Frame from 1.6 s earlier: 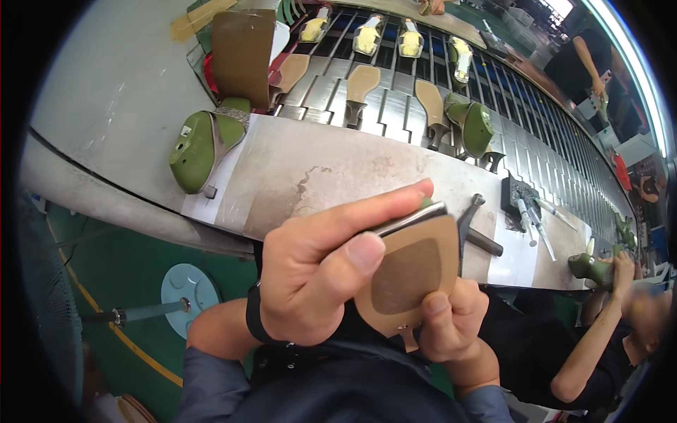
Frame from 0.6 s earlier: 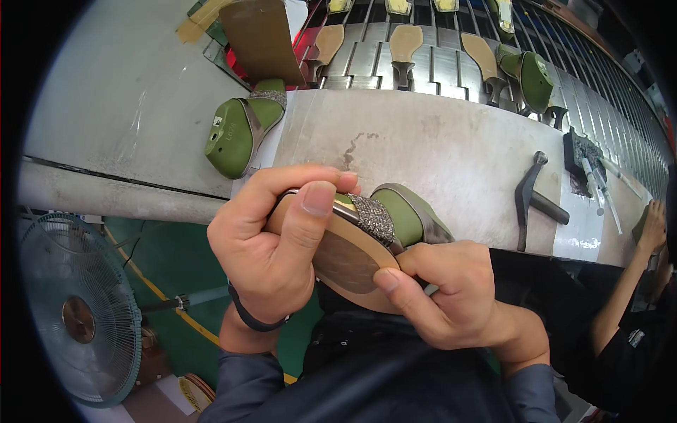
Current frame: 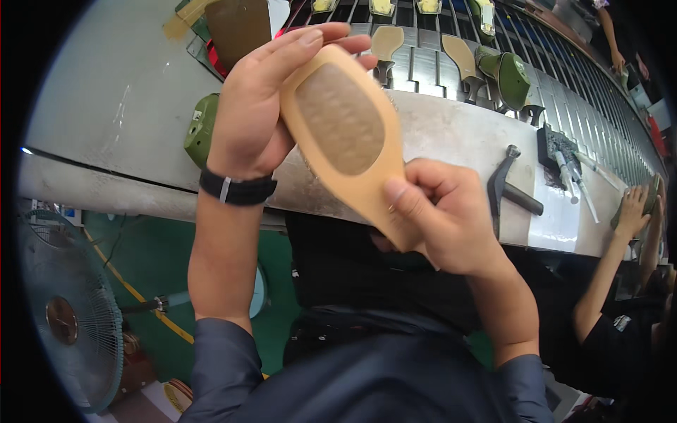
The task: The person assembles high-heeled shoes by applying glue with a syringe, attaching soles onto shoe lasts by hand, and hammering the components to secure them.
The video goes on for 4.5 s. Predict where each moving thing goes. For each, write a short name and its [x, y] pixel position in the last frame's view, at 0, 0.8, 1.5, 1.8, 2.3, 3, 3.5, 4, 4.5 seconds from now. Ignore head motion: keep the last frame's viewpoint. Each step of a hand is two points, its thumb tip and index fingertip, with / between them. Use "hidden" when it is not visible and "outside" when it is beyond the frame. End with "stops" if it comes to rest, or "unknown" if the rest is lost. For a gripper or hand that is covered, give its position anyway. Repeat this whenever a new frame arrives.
green shoe last with metallic straps: [333, 127] [365, 156] [410, 217] [432, 214] [427, 206] [415, 202] [431, 199] [437, 202] [437, 197]
tan sole with silver heel: [347, 137] [395, 141] [430, 212] [451, 223] [446, 210] [437, 207] [460, 199] stops
left hand: [319, 36]/[346, 39] [390, 34]/[420, 26] [347, 124]/[399, 130] [434, 147]/[454, 147] [411, 145]/[447, 139] [441, 112]/[446, 131] [453, 99]/[457, 120] [467, 102]/[462, 120] [471, 112]/[462, 113]
right hand: [389, 180]/[391, 201] [418, 157]/[421, 173] [472, 256]/[476, 223] [453, 198]/[454, 164] [455, 188]/[460, 162] [454, 159]/[450, 144] [450, 141]/[481, 145] [459, 142]/[484, 148] [455, 155]/[460, 145]

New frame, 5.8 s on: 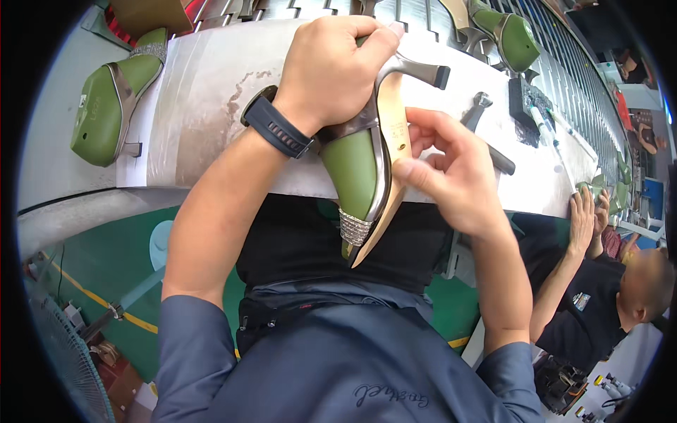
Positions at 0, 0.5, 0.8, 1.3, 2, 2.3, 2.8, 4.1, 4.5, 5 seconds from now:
green shoe last with metallic straps: [354, 153] [321, 96] [318, 108] [324, 111] [321, 117] [323, 120] [327, 108] [380, 99] [382, 108] [376, 99]
tan sole with silver heel: [394, 148] [334, 106] [331, 152] [338, 160] [336, 173] [337, 177] [361, 149] [406, 113] [410, 113] [397, 120]
black cobbler's hammer: [481, 132] [481, 132] [481, 132] [481, 132] hidden hidden hidden [470, 150] [499, 165] [496, 132]
left hand: [399, 29]/[385, 43] [263, 125]/[231, 78] [334, 187]/[298, 116] [348, 188]/[319, 122] [345, 188]/[323, 139] [346, 190]/[326, 145] [368, 201]/[331, 131] [386, 125]/[380, 35] [399, 129]/[408, 41] [392, 92]/[387, 65]
right hand: [386, 145]/[394, 116] [372, 127]/[387, 59] [357, 152]/[360, 75] [356, 160]/[352, 85] [362, 170]/[355, 98] [363, 171]/[357, 100] [387, 149]/[363, 90] [480, 156]/[480, 119] [470, 146]/[469, 116] [474, 122]/[460, 94]

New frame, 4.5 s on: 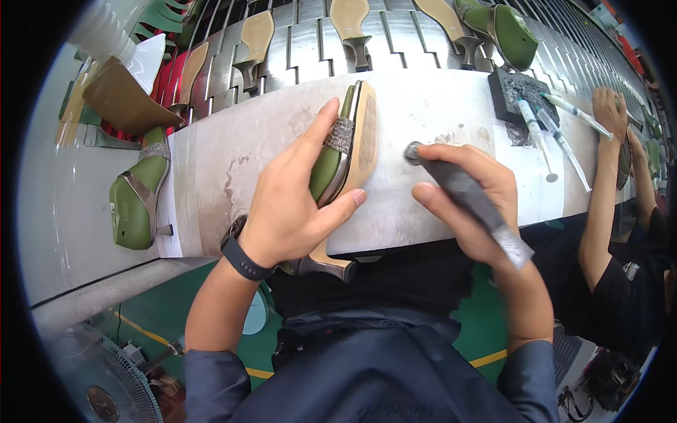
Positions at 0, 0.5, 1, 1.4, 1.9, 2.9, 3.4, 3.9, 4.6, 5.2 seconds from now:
green shoe last with metallic straps: [328, 174] [325, 165] [344, 147] [345, 149] [344, 153] [337, 178] [338, 176] [362, 156] [255, 158] [240, 163]
tan sole with silver heel: [358, 169] [349, 179] [358, 153] [359, 146] [358, 141] [354, 199] [347, 199] [374, 180] [288, 149] [355, 196]
black cobbler's hammer: [465, 196] [438, 172] [445, 118] [430, 60] [436, 191] [384, 290] [384, 288] [452, 166] [450, 133] [511, 229]
left hand: [354, 186]/[333, 99] [335, 155]/[333, 124] [343, 164]/[347, 113] [344, 157]/[346, 112] [333, 150]/[341, 110] [317, 163]/[327, 143] [315, 161]/[324, 142] [376, 183]/[345, 102] [332, 175]/[293, 23] [358, 185]/[362, 72]
right hand: [433, 181]/[427, 148] [412, 165]/[398, 135] [403, 122]/[393, 117] [393, 62]/[384, 65] [384, 196]/[377, 153] [349, 277]/[343, 243] [347, 274]/[339, 243] [418, 157]/[408, 130] [432, 93]/[412, 91] [437, 417]/[455, 144]

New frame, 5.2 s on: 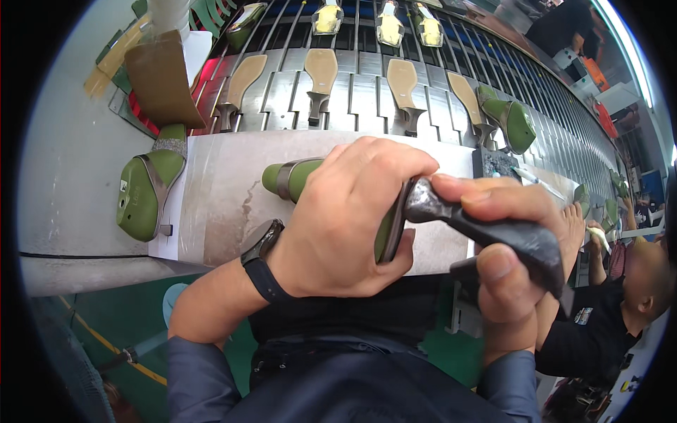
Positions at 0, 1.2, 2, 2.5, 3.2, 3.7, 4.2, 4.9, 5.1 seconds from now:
green shoe last with metallic straps: [317, 185] [303, 231] [305, 225] [304, 229] [323, 241] [314, 233] [308, 221] [303, 219] [315, 176]
tan sole with silver heel: [399, 222] [339, 234] [340, 230] [338, 226] [361, 244] [352, 234] [345, 227] [303, 266] [298, 217]
black cobbler's hammer: [492, 231] [391, 271] [367, 367] [381, 252] [349, 179] [362, 169] [446, 251] [417, 211] [417, 211]
left hand: [391, 217]/[428, 154] [354, 283]/[331, 274] [351, 283]/[329, 268] [341, 286]/[333, 280] [357, 307]/[356, 300] [359, 293]/[351, 284] [361, 278]/[342, 265] [195, 270]/[227, 214] [242, 220]/[240, 189]
right hand: [492, 273]/[471, 197] [390, 278]/[377, 256] [345, 362]/[336, 344] [374, 276]/[363, 249] [348, 196]/[346, 188] [342, 190]/[347, 193] [429, 268]/[420, 235] [416, 202]/[365, 207] [403, 169]/[356, 162]

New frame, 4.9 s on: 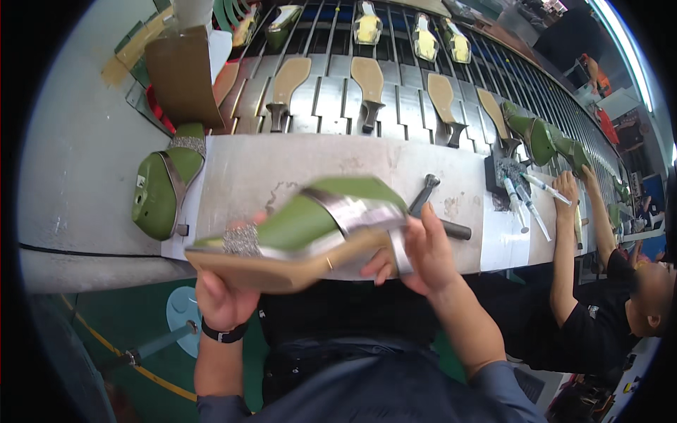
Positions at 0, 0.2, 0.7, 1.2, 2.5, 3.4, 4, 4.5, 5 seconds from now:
green shoe last with metallic straps: [312, 222] [323, 178] [342, 92] stops
tan sole with silver heel: [312, 270] [307, 219] hidden hidden hidden hidden hidden hidden hidden
green shoe last with metallic straps: [458, 44] [458, 44] [458, 44] [458, 44] [426, 61] [208, 214] [210, 203] [269, 178] [263, 186]
tan sole with silver heel: [493, 114] [493, 114] [493, 114] [492, 109] [491, 73] [381, 183] [365, 178] [380, 200] [388, 276]
left hand: [200, 272]/[234, 216] [248, 223]/[246, 191] [310, 236]/[301, 215] [302, 242]/[291, 225] [307, 236]/[292, 202] [222, 253]/[195, 195] [211, 245]/[198, 167] [263, 209]/[262, 164] [199, 195]/[236, 144]
right hand: [426, 205]/[373, 211] [414, 172]/[365, 165] [370, 62]/[384, 76] [500, 131]/[503, 129] [475, 80]/[473, 87] [379, 170]/[373, 174] [370, 196]/[364, 226] [401, 264]/[404, 253] [379, 290]/[370, 286]

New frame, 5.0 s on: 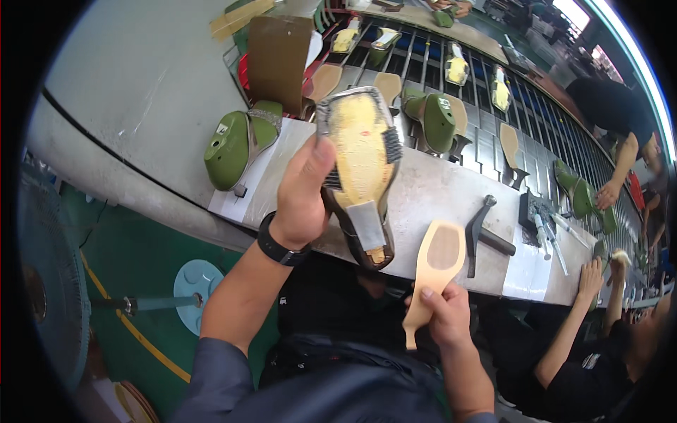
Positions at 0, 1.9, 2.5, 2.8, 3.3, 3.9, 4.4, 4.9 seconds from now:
green shoe last with metallic straps: [358, 169] [316, 219] [314, 214] [297, 228] [314, 196] [331, 188] [295, 149] [285, 201]
tan sole with silver heel: [434, 275] [385, 245] [359, 271] [337, 289] [375, 192] [396, 174] [316, 218] [264, 240]
left hand: [332, 148]/[359, 126] [370, 249]/[394, 164] [336, 220]/[356, 202] [342, 236]/[303, 212] [307, 90]/[374, 89] [354, 135]/[380, 93] [262, 131]/[303, 126] [266, 169]/[268, 158]
right hand: [425, 285]/[415, 282] [387, 263]/[370, 282] [348, 292]/[352, 310] [312, 309]/[320, 313] [391, 203]/[368, 199] [411, 189]/[390, 182] [341, 251]/[344, 264] [281, 256]/[309, 273]

